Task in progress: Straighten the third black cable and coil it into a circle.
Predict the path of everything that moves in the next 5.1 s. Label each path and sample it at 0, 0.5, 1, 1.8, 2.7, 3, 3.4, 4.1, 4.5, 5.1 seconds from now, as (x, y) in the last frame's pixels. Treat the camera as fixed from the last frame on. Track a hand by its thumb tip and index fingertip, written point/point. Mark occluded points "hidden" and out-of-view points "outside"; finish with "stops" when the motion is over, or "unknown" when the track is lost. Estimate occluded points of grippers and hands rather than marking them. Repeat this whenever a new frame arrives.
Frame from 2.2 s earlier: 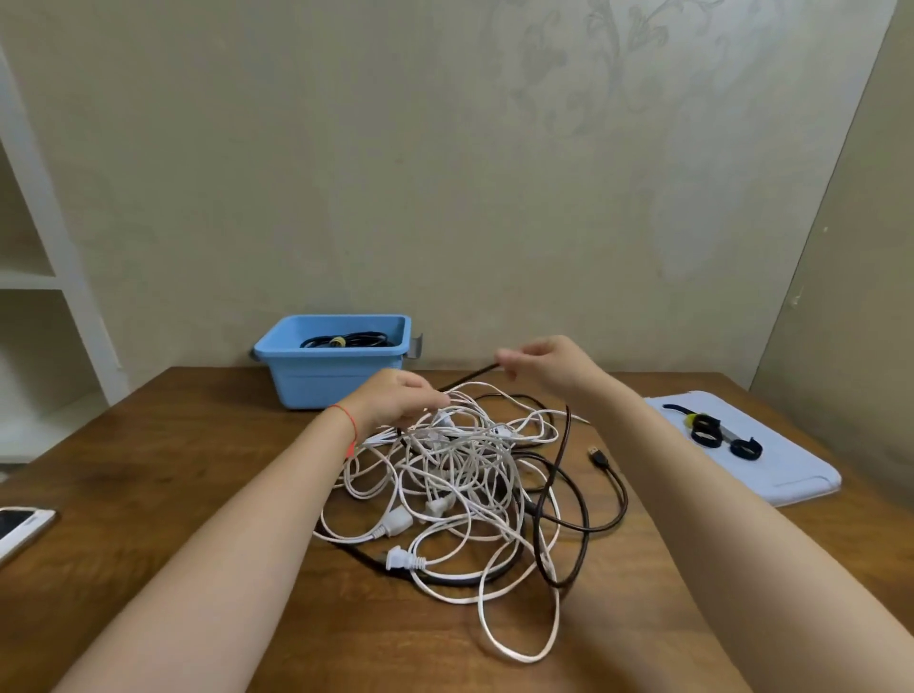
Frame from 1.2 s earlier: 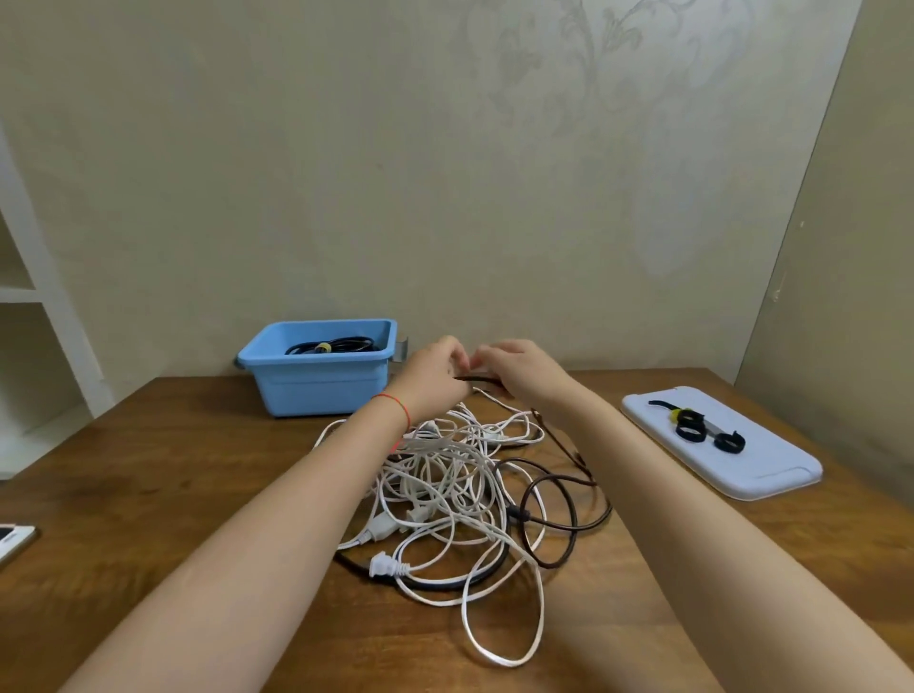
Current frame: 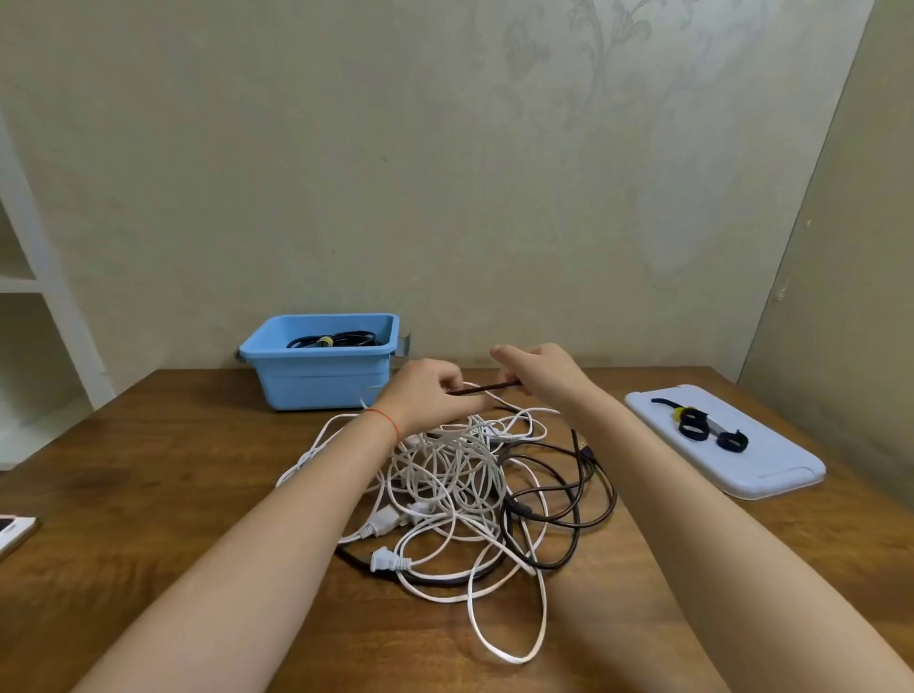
long black cable: (550, 479) (555, 481) (561, 484) (549, 488) (546, 462) (539, 465) (541, 484) (530, 496) (544, 462) (541, 487)
left hand: (492, 396)/(454, 402) (436, 347)/(428, 366) (422, 364)/(404, 388) (411, 348)/(394, 378) (425, 380)/(409, 397) (403, 309)/(400, 343) (448, 340)/(453, 335) (456, 260)/(438, 269) (415, 337)/(412, 356) (463, 355)/(465, 371)
right hand: (489, 348)/(496, 389) (510, 371)/(528, 349) (542, 348)/(562, 382) (500, 369)/(502, 378) (518, 312)/(520, 340) (498, 362)/(515, 358) (486, 338)/(483, 331) (462, 315)/(471, 328) (572, 343)/(561, 361) (455, 416)/(441, 410)

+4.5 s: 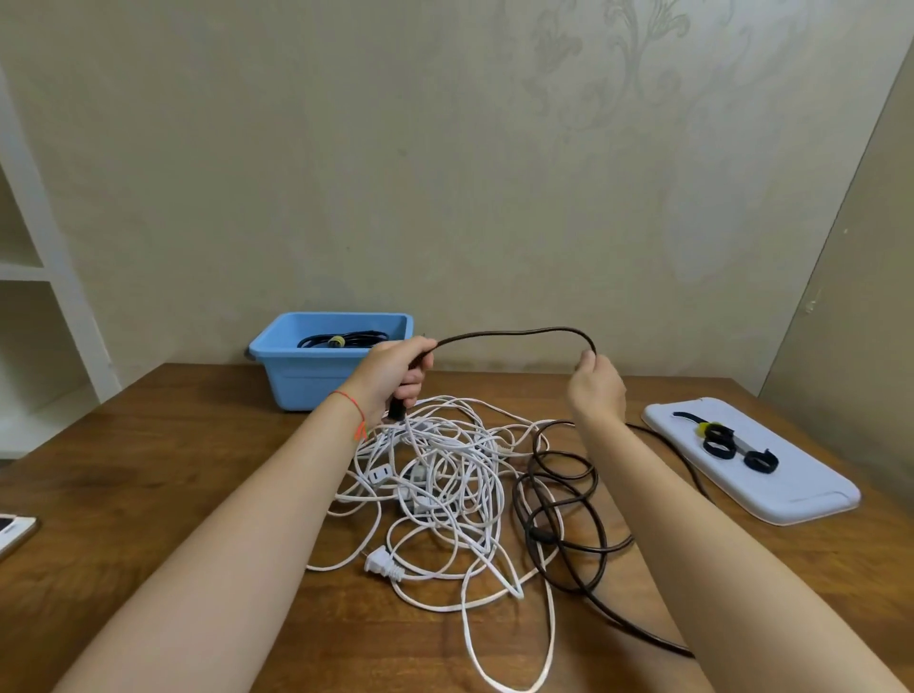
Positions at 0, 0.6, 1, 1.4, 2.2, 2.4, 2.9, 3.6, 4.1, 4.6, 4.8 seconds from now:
long black cable: (566, 479) (565, 508) (557, 470) (571, 477) (550, 492) (550, 493) (555, 484) (534, 444) (534, 444) (515, 413) (520, 411)
left hand: (435, 343)/(431, 364) (484, 364)/(486, 381) (413, 326)/(401, 359) (447, 343)/(464, 345) (467, 339)/(467, 375) (463, 335)/(480, 359) (479, 367)/(465, 392) (481, 331)/(457, 372) (488, 327)/(487, 361) (453, 319)/(452, 355) (459, 324)/(459, 358)
right hand: (597, 353)/(583, 371) (475, 429)/(460, 421) (546, 368)/(557, 365) (548, 372)/(550, 383) (559, 400)/(559, 400) (521, 421)/(495, 415) (488, 417)/(493, 401) (511, 343)/(514, 348) (509, 350)/(497, 343) (503, 348)/(506, 364) (510, 343)/(510, 365)

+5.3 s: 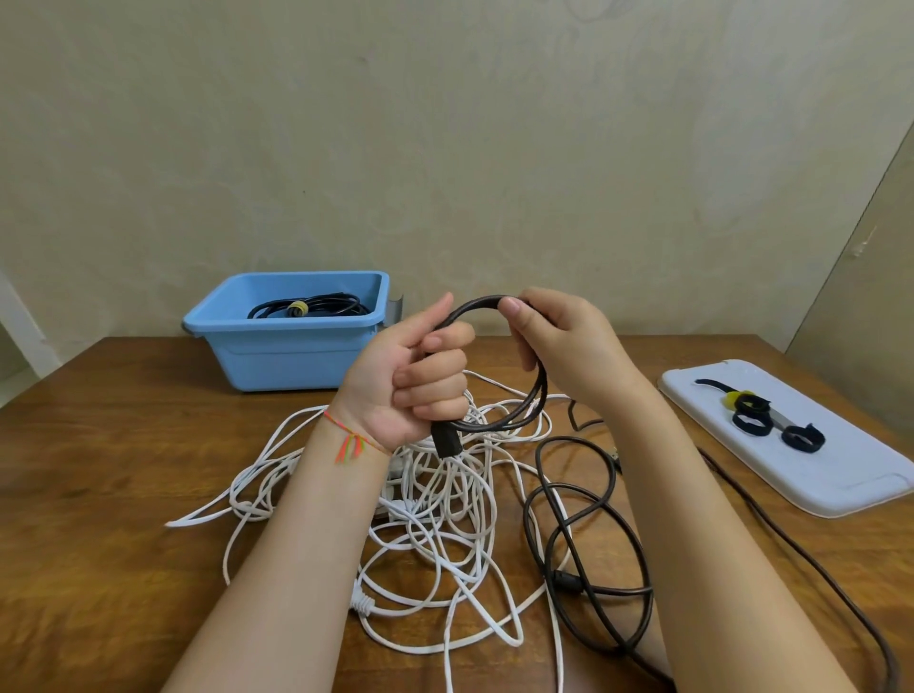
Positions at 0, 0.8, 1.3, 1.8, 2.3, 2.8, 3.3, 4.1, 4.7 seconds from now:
long black cable: (521, 414) (434, 359) (434, 338) (486, 389) (484, 410) (486, 377) (495, 388) (369, 330) (460, 319)
left hand: (456, 299)/(436, 346) (435, 292)/(450, 330) (463, 319)/(434, 365) (469, 305)/(430, 361) (480, 321)/(436, 371) (454, 300)/(435, 346) (464, 301)/(450, 351) (330, 297)/(351, 311) (475, 323)/(464, 363)
right hand: (502, 298)/(518, 342) (479, 377)/(475, 379) (500, 366)/(489, 349) (506, 311)/(500, 314) (498, 329)/(489, 340) (499, 318)/(511, 343) (488, 296)/(507, 342) (552, 365)/(547, 364) (467, 358)/(507, 375)

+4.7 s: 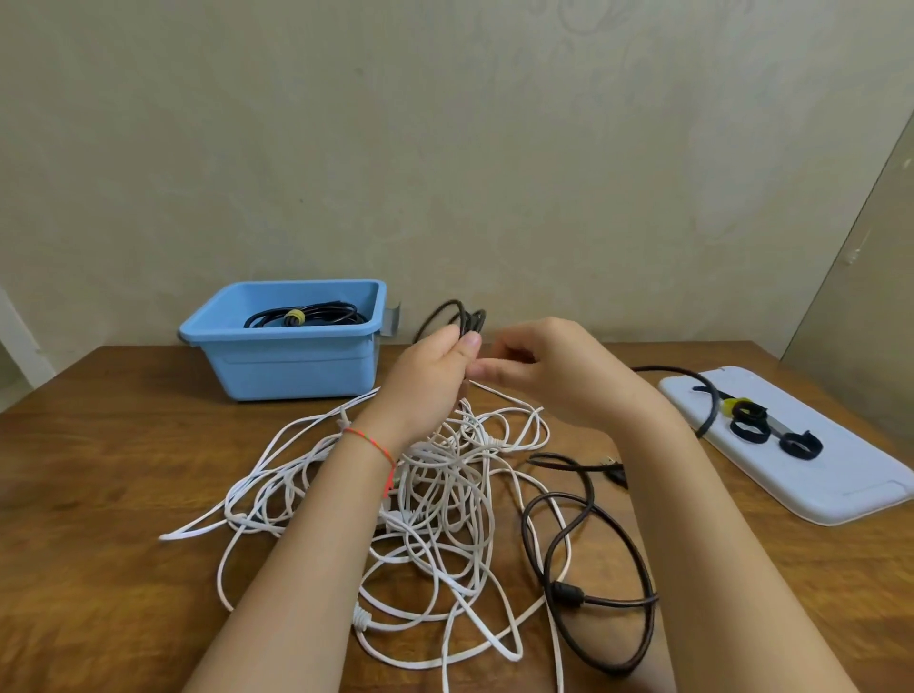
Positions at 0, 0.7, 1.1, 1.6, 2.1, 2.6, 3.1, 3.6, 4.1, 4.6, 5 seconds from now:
long black cable: (457, 329) (466, 366) (419, 347) (400, 334) (435, 342) (416, 317) (457, 372) (451, 407) (478, 396) (462, 337) (466, 351)
left hand: (472, 332)/(461, 372) (418, 291)/(401, 345) (352, 304)/(359, 343) (335, 295)/(348, 335) (432, 289)/(448, 323) (466, 311)/(458, 353) (513, 379)/(450, 395) (483, 329)/(442, 396) (473, 302)/(431, 366) (404, 277)/(401, 342) (416, 282)/(416, 338)
right hand: (465, 367)/(504, 384) (529, 293)/(544, 349) (539, 362)/(541, 365) (550, 367)/(561, 368) (476, 397)/(471, 398) (485, 401)/(469, 364) (544, 376)/(562, 367) (538, 359)/(543, 361) (461, 374)/(480, 345) (488, 317)/(503, 355) (490, 307)/(508, 355)

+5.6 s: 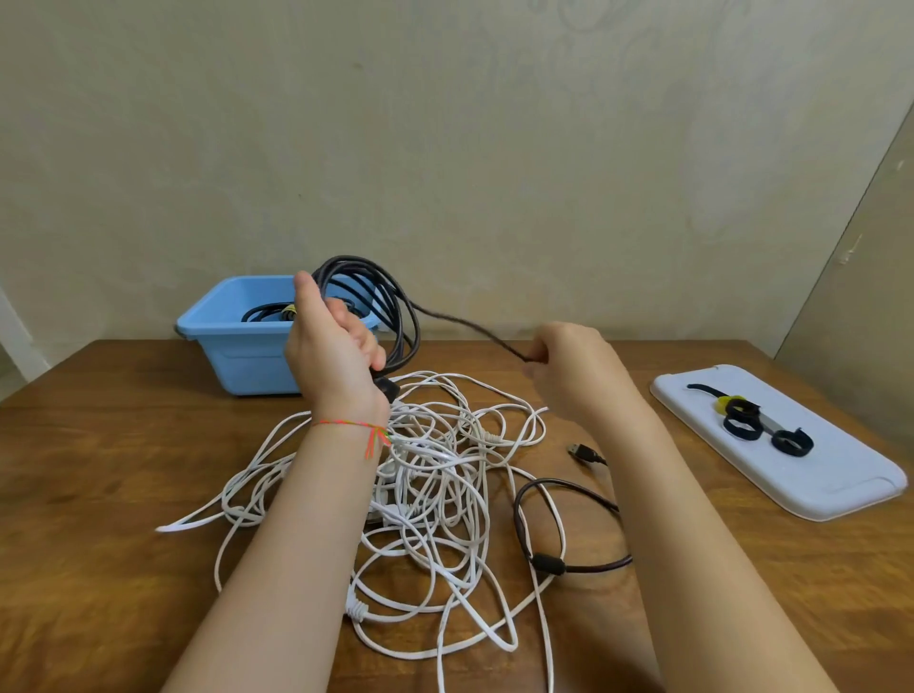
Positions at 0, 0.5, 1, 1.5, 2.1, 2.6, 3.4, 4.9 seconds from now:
long black cable: (371, 317) (481, 330) (508, 413) (498, 370) (495, 371) (332, 315) (450, 331) (412, 340)
left hand: (310, 277)/(348, 318) (468, 290)/(474, 344) (527, 323)/(496, 388) (448, 280)/(441, 344) (457, 299)/(438, 345) (278, 277)/(309, 316) (496, 328)/(461, 363) (382, 284)/(383, 313)
right hand: (540, 365)/(531, 367) (460, 392)/(486, 407) (504, 338)/(548, 338) (501, 292)/(490, 335) (520, 282)/(520, 347) (522, 363)/(523, 367) (507, 350)/(511, 343) (516, 394)/(508, 409)

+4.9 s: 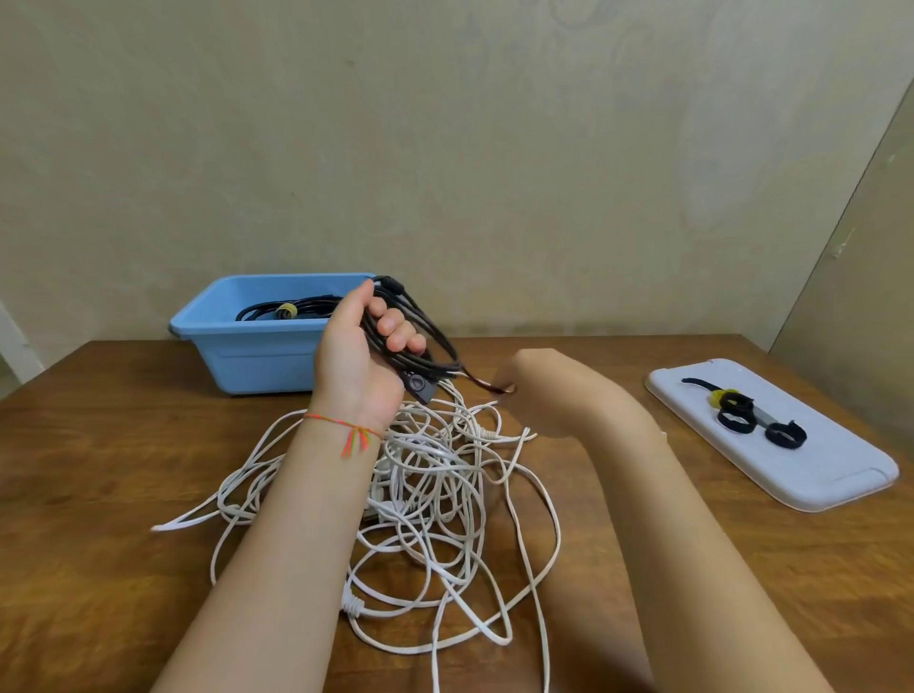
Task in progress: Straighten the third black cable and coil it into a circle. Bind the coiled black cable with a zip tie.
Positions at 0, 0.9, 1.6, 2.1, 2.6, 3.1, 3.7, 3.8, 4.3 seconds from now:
long black cable: (406, 337) (434, 362) (496, 400) (608, 538) (652, 520) (651, 513) stops
left hand: (374, 281)/(375, 310) (439, 278)/(434, 313) (461, 303)/(469, 350) (595, 344)/(607, 447) (646, 484)/(638, 476) (647, 474)/(639, 455) (651, 465)/(639, 455) stops
right hand: (510, 390)/(502, 404) (428, 363)/(475, 324) (516, 316)/(516, 366) (551, 432)/(579, 430) (653, 432)/(658, 453) (739, 425)/(733, 408) (742, 414)/(737, 411) (737, 411)/(736, 413) (748, 410)/(738, 396)

